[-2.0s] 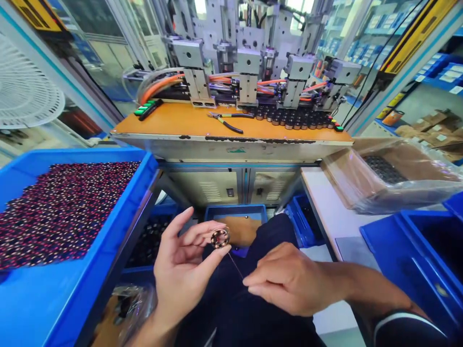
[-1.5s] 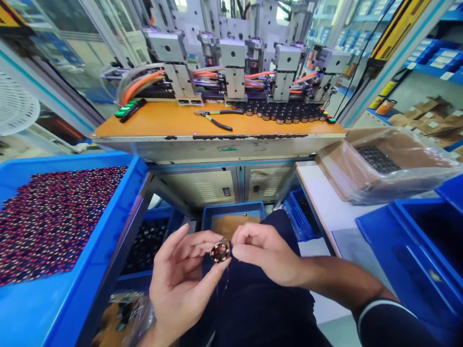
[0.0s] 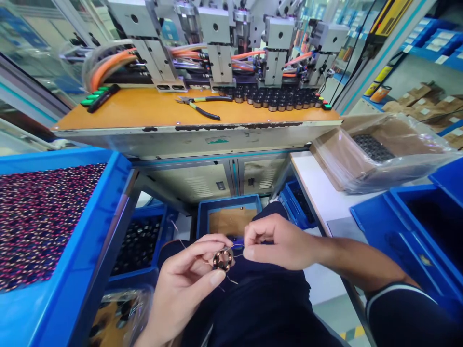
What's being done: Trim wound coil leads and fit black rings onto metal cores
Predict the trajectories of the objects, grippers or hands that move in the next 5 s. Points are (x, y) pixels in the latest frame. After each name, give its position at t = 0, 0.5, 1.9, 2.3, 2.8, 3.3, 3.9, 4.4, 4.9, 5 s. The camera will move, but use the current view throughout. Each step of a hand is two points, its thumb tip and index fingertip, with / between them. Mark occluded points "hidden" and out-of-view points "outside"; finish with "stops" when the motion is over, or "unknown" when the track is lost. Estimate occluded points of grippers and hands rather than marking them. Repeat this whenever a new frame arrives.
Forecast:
copper-wound stator coil: (224, 259) (230, 269) (217, 279) (214, 279) (217, 286) (220, 284) (226, 257) (223, 267) (221, 269) (215, 270)
left hand: (222, 269)/(221, 249) (230, 281)/(234, 254) (224, 299)/(221, 265) (216, 305)/(219, 268) (209, 319)/(223, 277) (220, 310)/(228, 274) (224, 269)/(227, 250) (177, 326)/(185, 291) (223, 281)/(224, 262) (216, 284)/(216, 262)
right hand: (236, 258)/(251, 259) (217, 259)/(227, 258) (230, 272)/(235, 277) (243, 269)/(243, 260) (231, 297)/(229, 278) (233, 289)/(233, 279) (236, 262)/(236, 263) (237, 259)/(235, 262) (238, 270)/(234, 275) (233, 271)/(230, 275)

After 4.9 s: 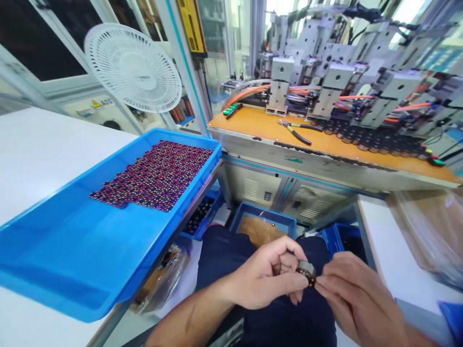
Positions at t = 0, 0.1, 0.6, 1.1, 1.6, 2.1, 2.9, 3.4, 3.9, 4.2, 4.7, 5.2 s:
copper-wound stator coil: (307, 273) (303, 270) (303, 294) (304, 271) (307, 272) (312, 296) (307, 259) (303, 251) (308, 253) (316, 252) (313, 253) (304, 252)
left hand: (312, 284)/(303, 268) (305, 283)/(298, 264) (283, 284)/(302, 267) (299, 321)/(283, 278) (301, 282)/(305, 269) (293, 274)/(313, 279) (301, 267)/(295, 250) (301, 264)/(297, 250) (299, 264)/(296, 231) (291, 265)/(296, 231) (296, 262)/(312, 247) (292, 258)/(304, 247)
right hand: (329, 283)/(321, 286) (326, 280)/(318, 283) (320, 294)/(322, 303) (331, 276)/(321, 281) (335, 283)/(326, 288) (342, 296)/(332, 302) (325, 263)/(327, 272) (313, 266)/(308, 276) (314, 270)/(305, 249) (316, 255)/(323, 251) (320, 283)/(324, 257) (318, 261)/(321, 267)

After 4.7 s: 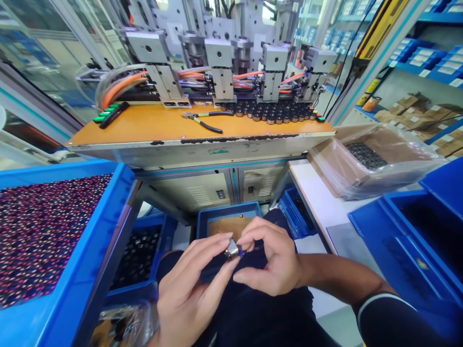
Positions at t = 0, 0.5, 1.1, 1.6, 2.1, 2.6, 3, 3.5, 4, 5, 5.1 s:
copper-wound stator coil: (232, 250) (225, 252) (221, 260) (173, 251) (143, 268) (169, 255) (189, 253) (191, 258) (191, 258) (179, 268) (181, 268)
green and black wire cutters: (205, 120) (205, 120) (205, 120) (205, 120) (199, 119) (252, 223) (250, 271) (246, 271) (245, 271) (256, 261) (256, 262)
left hand: (230, 262)/(228, 244) (225, 260)/(224, 247) (217, 271)/(217, 261) (178, 263)/(174, 259) (143, 284)/(137, 279) (169, 267)/(167, 262) (192, 266)/(190, 259) (194, 270)/(192, 265) (193, 270)/(192, 265) (191, 275)/(99, 294) (192, 276)/(93, 294)
right hand: (233, 283)/(238, 251) (235, 256)/(240, 260) (231, 248)/(235, 256) (214, 138)/(223, 137) (191, 129)/(204, 124) (257, 228)/(241, 209) (271, 308)/(232, 262) (267, 304)/(222, 263) (266, 303)/(221, 270) (271, 290)/(236, 257) (270, 291)/(236, 260)

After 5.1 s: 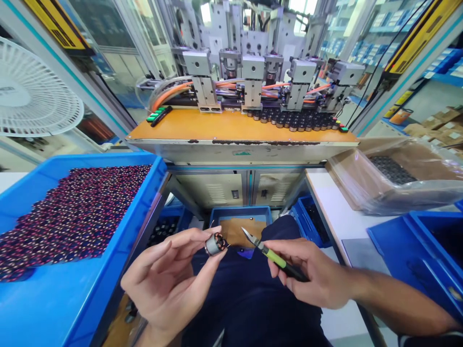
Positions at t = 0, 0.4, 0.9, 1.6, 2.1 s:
copper-wound stator coil: (215, 244) (221, 245) (223, 248) (221, 248) (205, 246)
green and black wire cutters: (273, 255) (270, 264) (262, 265) (262, 265) (262, 237)
left hand: (218, 256)/(167, 244) (216, 255)/(195, 241) (218, 260)/(200, 240) (220, 260)/(198, 238) (206, 253)/(184, 232)
right hand: (285, 284)/(256, 249) (291, 302)/(258, 252) (280, 307)/(248, 250) (283, 301)/(242, 264) (272, 271)/(247, 231)

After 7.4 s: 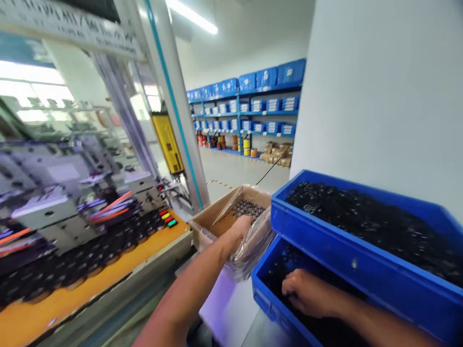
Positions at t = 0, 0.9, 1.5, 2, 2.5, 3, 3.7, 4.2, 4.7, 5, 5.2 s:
left hand: (261, 224)/(259, 219) outside outside outside outside outside outside outside outside outside outside
right hand: (296, 301)/(286, 304) outside outside outside outside outside outside unknown

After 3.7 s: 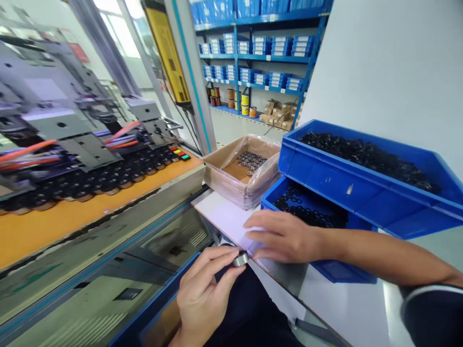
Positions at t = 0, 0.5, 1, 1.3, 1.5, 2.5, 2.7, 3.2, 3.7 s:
silver metal core: (241, 259) (218, 262) (217, 251) (227, 255) (240, 258) (249, 263) (251, 266) (249, 255) (249, 255)
black plastic ring: (242, 254) (212, 264) hidden hidden hidden hidden hidden hidden hidden
black plastic ring: hidden hidden hidden (256, 242) (249, 253) (250, 254) (251, 260) (248, 247) (249, 249)
left hand: (237, 261)/(238, 257) (233, 267)/(220, 252) (228, 255)/(219, 238) (236, 262)/(229, 242) (248, 267)/(241, 246) (253, 268)/(243, 248) (248, 270)/(249, 256) (238, 253)/(244, 236) (245, 259)/(248, 249)

